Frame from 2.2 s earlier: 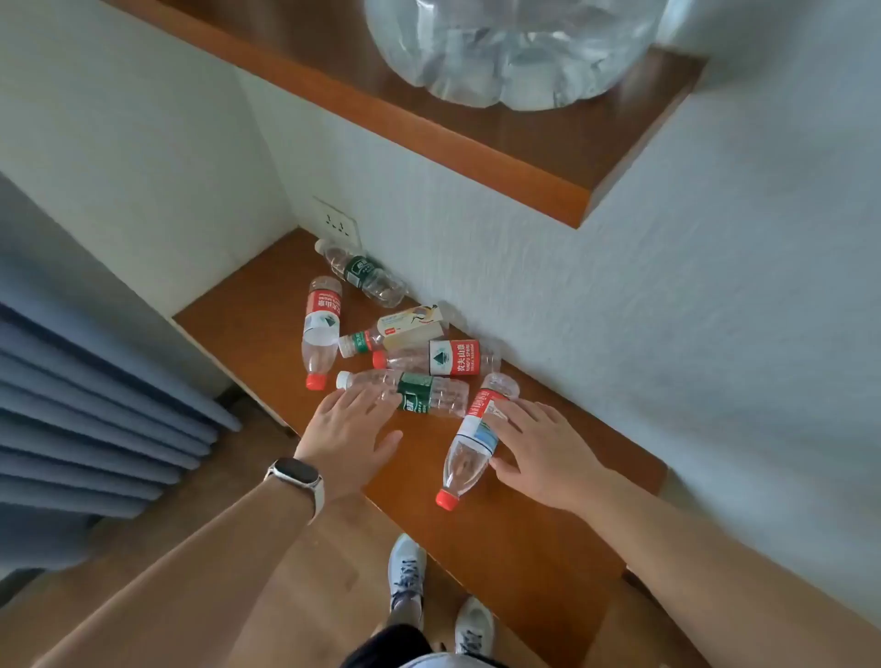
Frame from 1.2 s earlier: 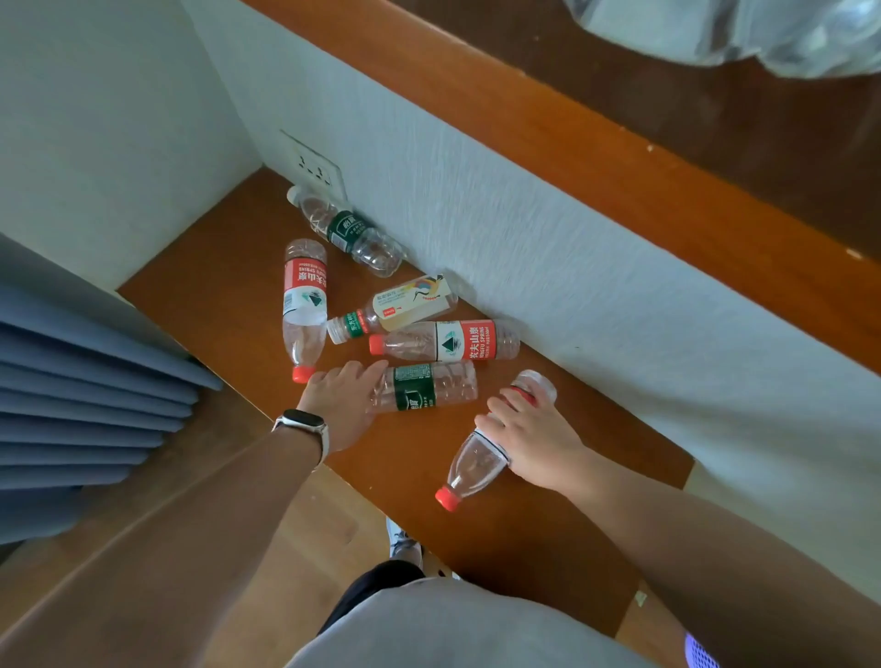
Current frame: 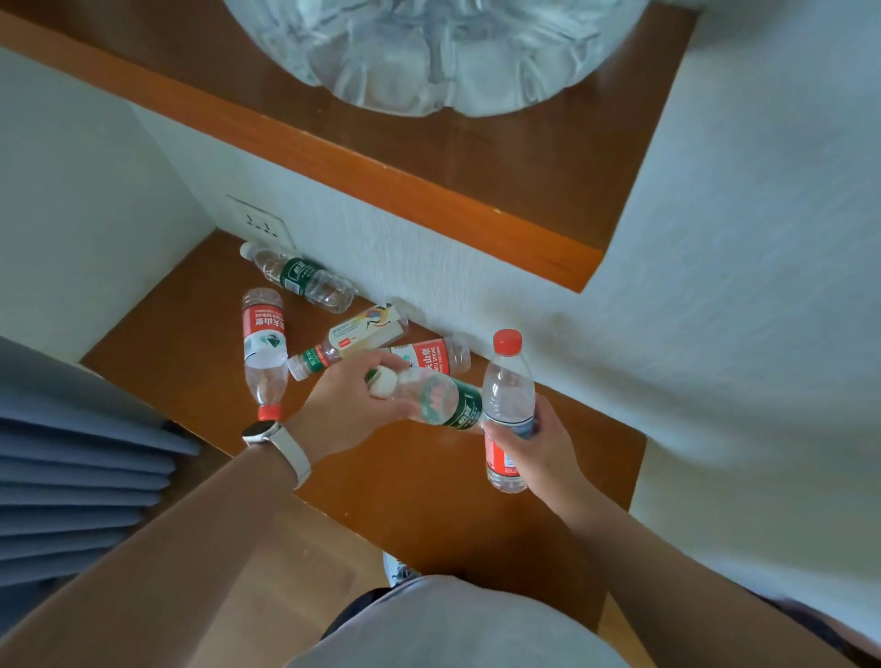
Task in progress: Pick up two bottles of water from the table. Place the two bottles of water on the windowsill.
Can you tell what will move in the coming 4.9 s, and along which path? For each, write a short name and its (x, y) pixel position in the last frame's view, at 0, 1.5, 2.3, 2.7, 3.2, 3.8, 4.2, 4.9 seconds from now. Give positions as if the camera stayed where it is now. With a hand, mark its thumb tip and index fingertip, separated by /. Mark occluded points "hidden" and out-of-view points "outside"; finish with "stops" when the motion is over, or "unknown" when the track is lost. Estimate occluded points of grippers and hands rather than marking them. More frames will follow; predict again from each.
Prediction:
green-label water bottle with white cap: (440, 398) (417, 384) (240, 569) outside outside hidden hidden hidden
red-label water bottle with red cap: (508, 413) (532, 419) (399, 503) (142, 597) outside outside outside hidden
left hand: (418, 404)/(405, 369) (441, 411)/(415, 370) (279, 562)/(232, 531) outside outside unknown
right hand: (483, 428)/(508, 402) (505, 431)/(531, 404) (373, 533)/(387, 478) (118, 643)/(125, 572) outside outside outside unknown

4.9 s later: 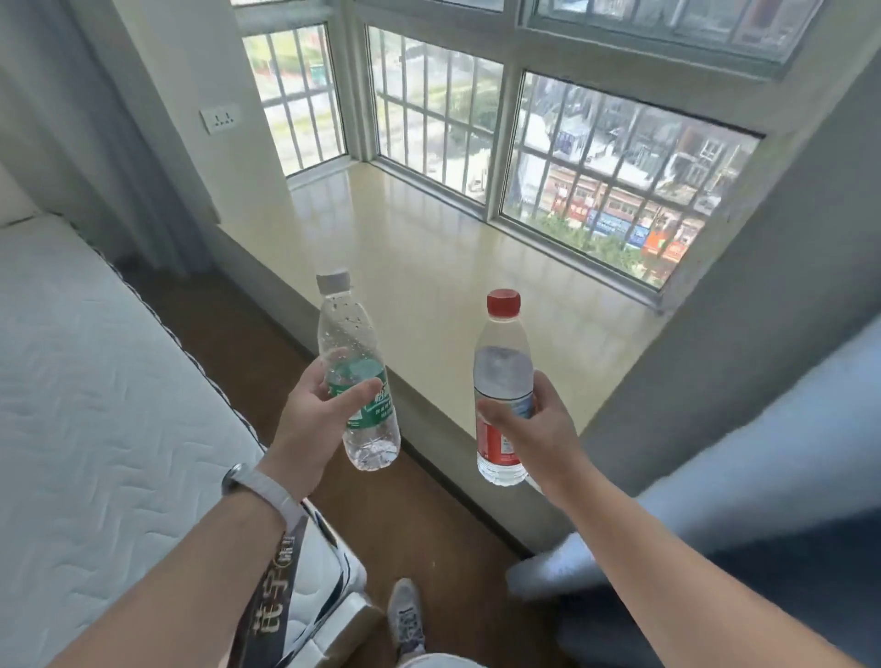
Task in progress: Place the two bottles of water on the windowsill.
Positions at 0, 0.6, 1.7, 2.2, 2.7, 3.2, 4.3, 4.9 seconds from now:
green-label water bottle with white cap: (357, 375) (252, 261) (250, 159) (200, 122) (172, 110) (203, 105) (286, 155) (294, 174)
red-label water bottle with red cap: (504, 390) (374, 241) (329, 145) (283, 119) (236, 103) (255, 103) (306, 154) (309, 175)
left hand: (379, 388)/(364, 356) (274, 266)/(256, 247) (262, 161)/(245, 152) (213, 124)/(203, 117) (185, 117)/(177, 107) (215, 115)/(208, 106) (291, 170)/(290, 163) (299, 189)/(299, 182)
right hand: (481, 406)/(498, 378) (361, 257)/(374, 237) (319, 152)/(326, 146) (274, 126)/(285, 123) (232, 115)/(242, 108) (250, 114)/(258, 109) (303, 169)/(315, 167) (304, 187)/(321, 185)

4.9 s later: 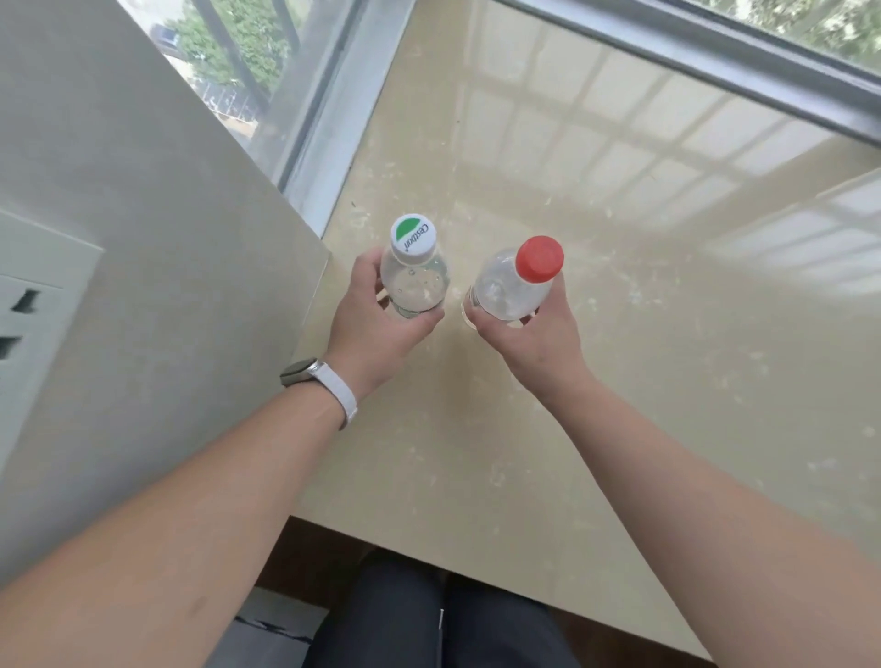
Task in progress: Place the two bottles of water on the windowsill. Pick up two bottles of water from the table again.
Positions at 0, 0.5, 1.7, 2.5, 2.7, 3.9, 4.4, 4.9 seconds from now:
green-label water bottle with white cap: (414, 275) (416, 262) (577, 509) hidden hidden hidden hidden hidden
red-label water bottle with red cap: (508, 287) (509, 286) (753, 511) hidden hidden hidden hidden hidden
left hand: (443, 310)/(403, 262) (438, 304)/(401, 256) outside unknown

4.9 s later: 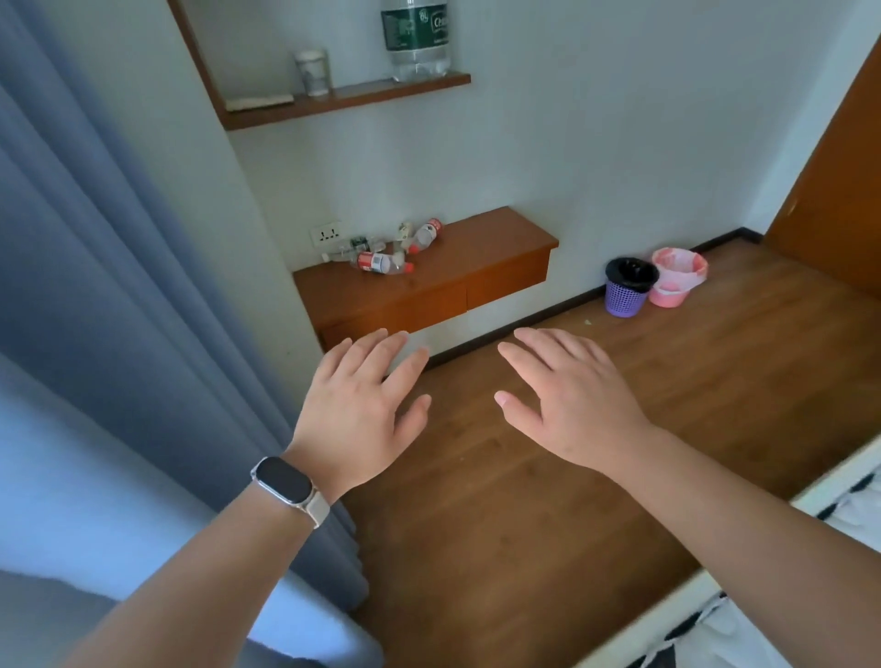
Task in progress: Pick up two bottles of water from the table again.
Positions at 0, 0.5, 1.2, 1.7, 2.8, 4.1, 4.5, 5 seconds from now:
red-label water bottle with red cap: (424, 236) (424, 236) (424, 236) (424, 236) (424, 236) (427, 234) (433, 239) (441, 228)
left hand: (421, 390)/(414, 352) (367, 291)/(364, 266) (354, 249)/(354, 234) (411, 210)/(409, 200) (399, 209)/(396, 208) (375, 269)/(378, 257) (385, 276)/(381, 265) (391, 260)/(376, 253)
right hand: (507, 393)/(512, 355) (414, 286)/(430, 266) (396, 246)/(411, 236) (454, 202)/(459, 192) (433, 192)/(433, 185) (433, 231)/(418, 224) (437, 238)/(425, 233) (439, 229)/(437, 221)

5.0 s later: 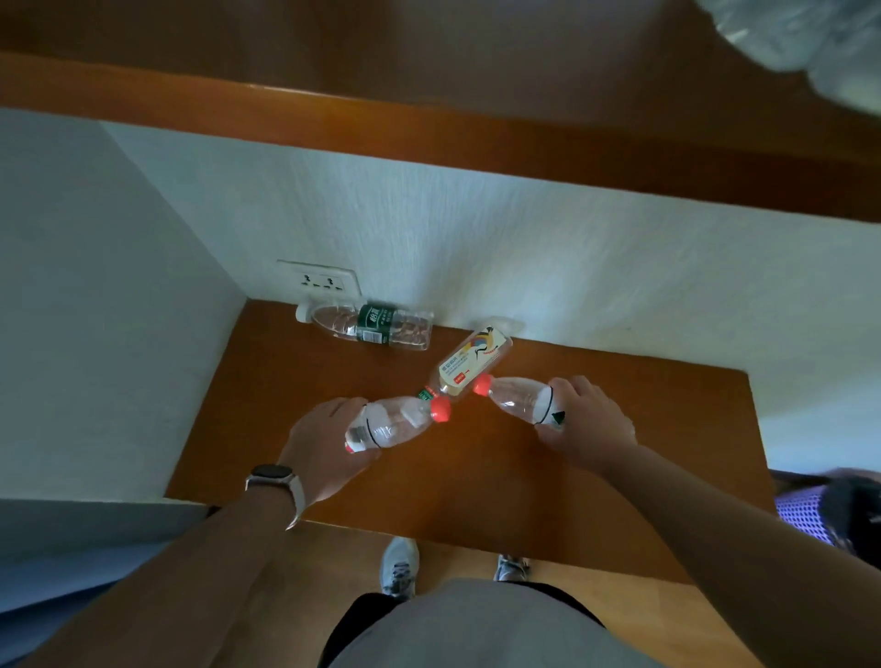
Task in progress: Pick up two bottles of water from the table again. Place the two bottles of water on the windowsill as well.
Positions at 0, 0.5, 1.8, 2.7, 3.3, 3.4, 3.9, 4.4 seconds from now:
red-label water bottle with red cap: (374, 427) (389, 395) (486, 420) outside hidden hidden hidden hidden
red-label water bottle with red cap: (548, 405) (533, 398) (573, 398) (253, 642) outside hidden hidden hidden
left hand: (378, 451)/(366, 402) (402, 423)/(390, 387) (507, 428)/(462, 396) outside unknown
right hand: (533, 430)/(548, 386) (508, 412)/(540, 384) (569, 409)/(574, 370) outside/(221, 624) outside unknown

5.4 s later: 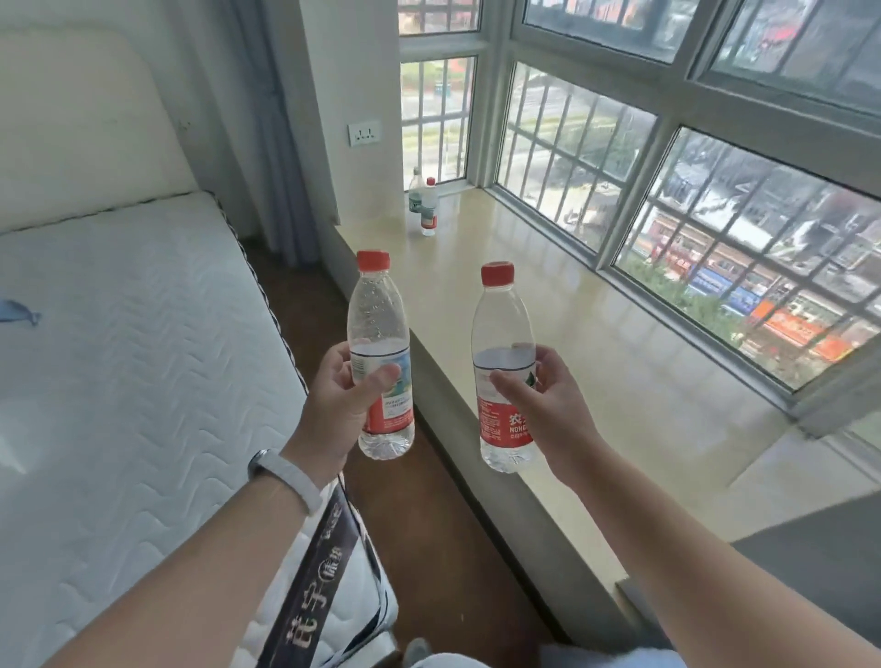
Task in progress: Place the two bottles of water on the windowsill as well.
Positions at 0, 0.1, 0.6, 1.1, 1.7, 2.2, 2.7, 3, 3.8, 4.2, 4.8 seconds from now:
red-label water bottle with red cap: (380, 358) (364, 342) (340, 297) (379, 222) (392, 175) (342, 153) (292, 127) (298, 128) (355, 108) (379, 122) (390, 151)
red-label water bottle with red cap: (504, 370) (480, 359) (443, 296) (453, 231) (467, 184) (420, 165) (359, 137) (359, 134) (400, 116) (413, 127) (412, 159)
left hand: (394, 367)/(377, 345) (375, 349)/(362, 330) (355, 302)/(338, 291) (391, 222)/(376, 224) (404, 173)/(387, 179) (351, 152)/(339, 156) (299, 126)/(292, 128) (304, 127)/(299, 129) (358, 105)/(355, 110) (380, 124)/(380, 123) (387, 154)/(390, 151)
right hand: (492, 376)/(508, 349) (467, 364)/(485, 340) (434, 300)/(446, 282) (447, 232)/(454, 222) (464, 183)/(465, 181) (414, 163)/(421, 160) (353, 138)/(359, 131) (354, 132)/(361, 131) (395, 113)/(403, 116) (407, 125)/(417, 127) (405, 159)/(416, 158)

